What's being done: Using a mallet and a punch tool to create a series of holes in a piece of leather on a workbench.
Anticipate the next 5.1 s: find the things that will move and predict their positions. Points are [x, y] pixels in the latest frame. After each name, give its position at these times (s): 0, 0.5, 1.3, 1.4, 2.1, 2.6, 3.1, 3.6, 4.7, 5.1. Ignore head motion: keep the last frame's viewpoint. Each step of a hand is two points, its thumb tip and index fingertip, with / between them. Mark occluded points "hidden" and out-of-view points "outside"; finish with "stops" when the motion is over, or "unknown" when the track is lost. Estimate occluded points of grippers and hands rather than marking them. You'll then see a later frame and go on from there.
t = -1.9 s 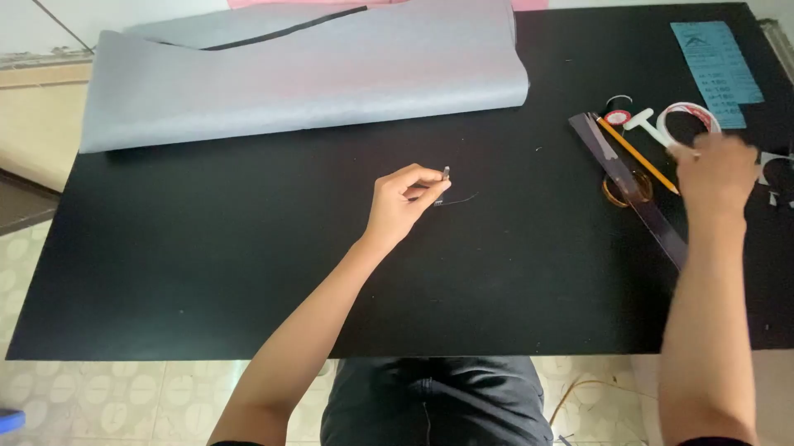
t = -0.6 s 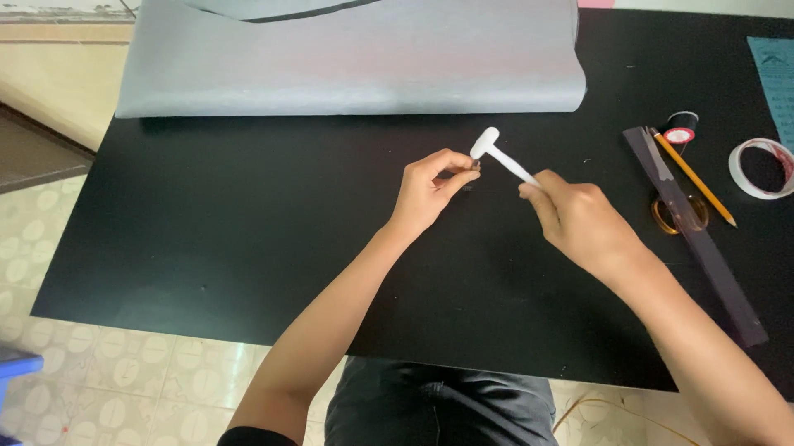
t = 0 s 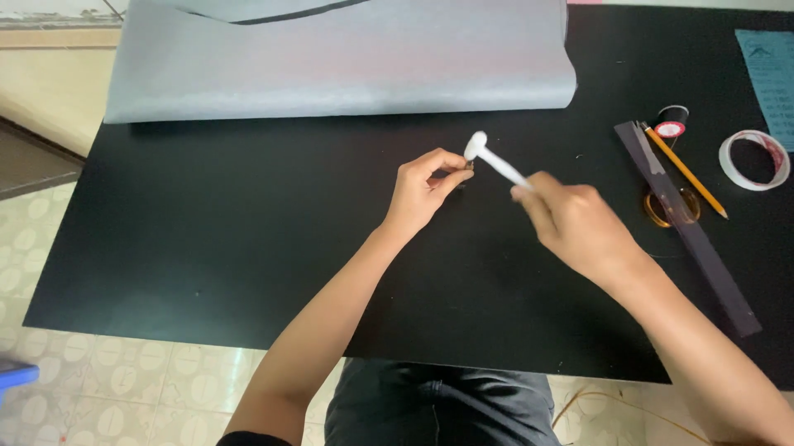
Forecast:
small white mallet: [499, 164] [589, 153] [542, 146] [494, 174] [502, 174] [481, 148] [485, 144] [480, 141] [480, 150] [479, 152]
left hand: [469, 171]/[471, 165] [467, 173]/[471, 167] [468, 173]/[471, 168] [468, 172]/[471, 167] [464, 172]/[469, 167] [465, 173]/[468, 168] [468, 176]/[467, 169] [465, 177]/[463, 170] [466, 178]/[461, 176] [467, 180]/[459, 179]
right hand: [524, 193]/[527, 204] [557, 188]/[543, 188] [535, 191]/[536, 208] [512, 213]/[522, 235] [520, 215]/[528, 234] [467, 160]/[471, 147] [471, 150]/[477, 170] [463, 148]/[466, 166] [464, 148]/[472, 171] [464, 151]/[463, 172]

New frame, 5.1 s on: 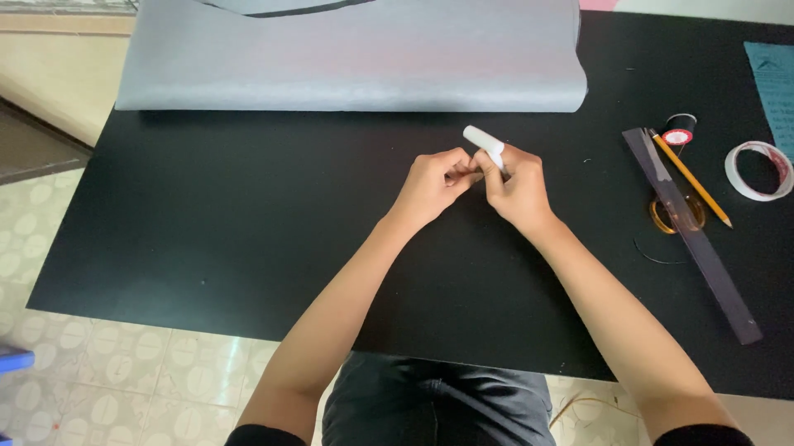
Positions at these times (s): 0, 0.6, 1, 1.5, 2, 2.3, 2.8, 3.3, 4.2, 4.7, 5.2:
small white mallet: [493, 151] [490, 154] [497, 146] [467, 170] [491, 156] [510, 147] [501, 179] [460, 216] [457, 170] [467, 166] [475, 156]
thin metal punch tool: [476, 171] [473, 171] [476, 176] [470, 168] [476, 178] [483, 177] [486, 182] [481, 177] [473, 169] [482, 165] [490, 161]
left hand: [478, 178]/[471, 177] [466, 179]/[472, 178] [466, 184]/[474, 172] [465, 185]/[469, 172] [467, 185]/[473, 174] [467, 185]/[478, 171] [467, 184]/[475, 171] [469, 185]/[473, 173] [465, 184]/[466, 171] [463, 185]/[466, 173] [485, 186]/[473, 171]
right hand: [478, 149]/[476, 170] [475, 156]/[474, 172] [483, 152]/[481, 167] [466, 166]/[471, 182] [476, 164]/[488, 180] [490, 162]/[495, 172] [490, 185]/[486, 177] [482, 204]/[477, 199] [474, 174]/[476, 175] [476, 172]/[479, 176] [479, 170]/[483, 169]

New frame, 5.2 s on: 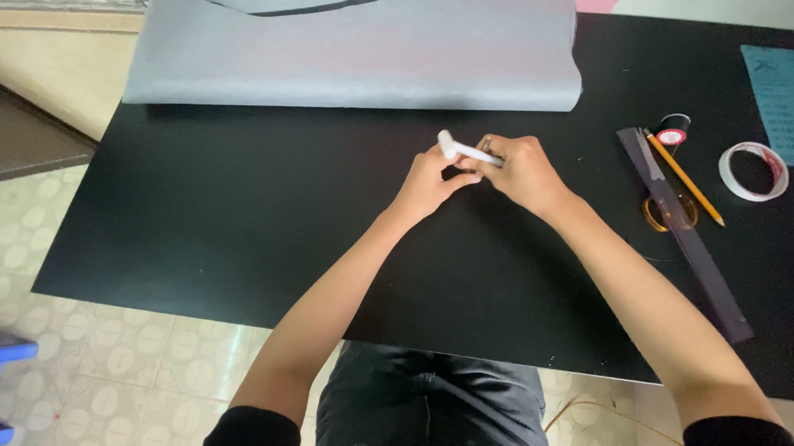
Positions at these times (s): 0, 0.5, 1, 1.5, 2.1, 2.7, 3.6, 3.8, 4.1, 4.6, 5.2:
small white mallet: [468, 151] [544, 122] [510, 143] [572, 116] [518, 145] [491, 222] [618, 126] [532, 147] [515, 173] [536, 146] [573, 141]
right hand: [472, 164]/[475, 164] [553, 143]/[546, 110] [524, 164]/[520, 150] [583, 147]/[574, 120] [534, 182]/[534, 178] [536, 201]/[518, 203] [600, 175]/[584, 174] [543, 195]/[546, 203] [531, 205]/[537, 216] [546, 200]/[544, 206] [548, 194]/[548, 197]

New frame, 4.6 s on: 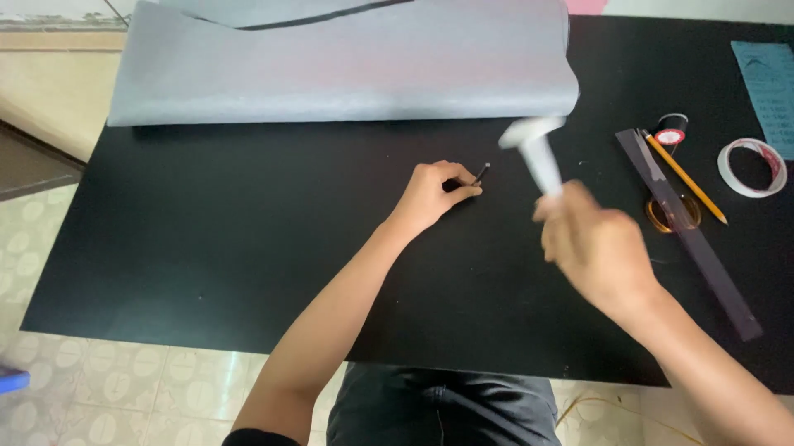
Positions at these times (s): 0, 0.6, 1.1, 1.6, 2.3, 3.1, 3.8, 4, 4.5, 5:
small white mallet: [540, 157] [578, 151] [511, 180] [562, 142] [542, 153] [481, 154] [464, 162] [481, 150] [525, 148] [529, 200]
left hand: [480, 188]/[476, 182] [478, 190]/[477, 184] [478, 188]/[478, 184] [479, 189]/[476, 183] [480, 190]/[477, 183] [480, 191]/[473, 185] [465, 185]/[468, 174] [465, 185]/[477, 168] stops
right hand: [553, 213]/[551, 218] [555, 206]/[555, 208] [529, 215]/[540, 236] [560, 188]/[546, 195] [540, 210]/[548, 216] [470, 161]/[474, 176] [474, 160]/[473, 180] [484, 157]/[484, 173] [504, 157]/[496, 170] [507, 194]/[501, 198]

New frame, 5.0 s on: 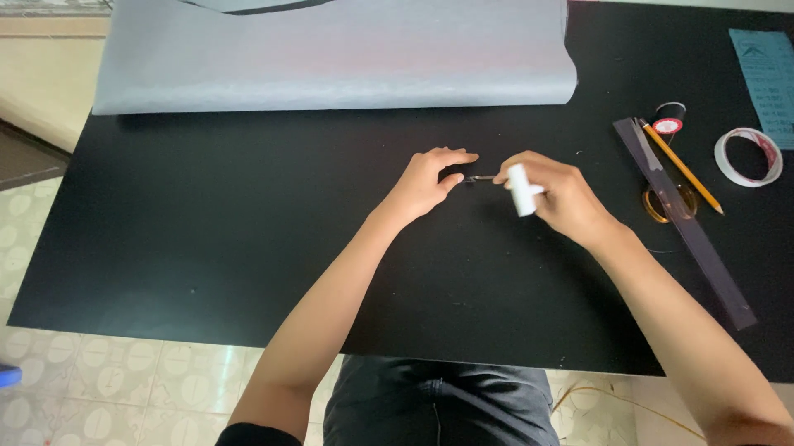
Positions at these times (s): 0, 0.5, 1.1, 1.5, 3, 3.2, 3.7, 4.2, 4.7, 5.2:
small white mallet: [528, 190] [446, 194] [461, 169] [468, 168] [546, 141] [538, 139] [622, 103] [514, 167] [554, 118] [564, 129]
thin metal punch tool: [485, 178] [480, 175] [475, 171] [476, 173] [487, 154] [487, 159] stops
left hand: [460, 174]/[476, 156] [459, 172]/[465, 161] [466, 178]/[468, 162] [463, 180]/[469, 160] [488, 173]/[489, 169] [488, 176]/[486, 175] [486, 177]/[487, 174] [490, 175]/[490, 166] [487, 178]/[486, 175] [488, 180]/[488, 174]
right hand: [506, 184]/[500, 187] [465, 173]/[469, 180] [477, 154]/[480, 163] [477, 154]/[481, 160] [554, 170]/[541, 171] [554, 177]/[547, 160] [608, 138]/[587, 133] [535, 197]/[530, 219] [570, 153]/[554, 171] [568, 178]/[562, 171]

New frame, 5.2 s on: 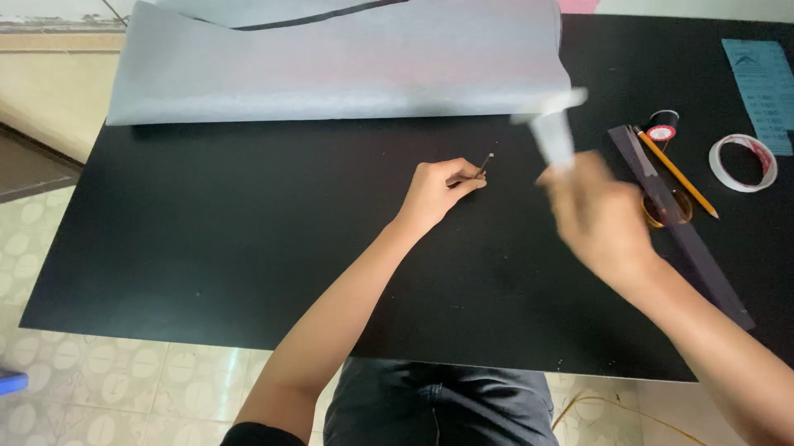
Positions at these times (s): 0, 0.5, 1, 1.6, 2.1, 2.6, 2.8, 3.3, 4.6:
small white mallet: [555, 135] [547, 142] [616, 133] [563, 134] [697, 119] [549, 132] [486, 148] [492, 141] [508, 179]
thin metal punch tool: [484, 166] [485, 170] [485, 168] [487, 168] [485, 169] [489, 170] [482, 174] [479, 173] [484, 183]
left hand: [483, 185]/[483, 179] [486, 183]/[488, 177] [486, 182]/[486, 174] [483, 186]/[485, 178] [484, 185]/[484, 182] [486, 182]/[488, 177] [485, 184]/[485, 176] [463, 182]/[478, 171] [466, 183]/[477, 169]
right hand: [559, 183]/[553, 176] [546, 189]/[554, 197] [584, 173]/[567, 173] [569, 186]/[556, 197] [634, 160]/[595, 175] [516, 159]/[517, 134] [479, 164]/[483, 167] [482, 152]/[494, 175] [500, 180]/[502, 177]

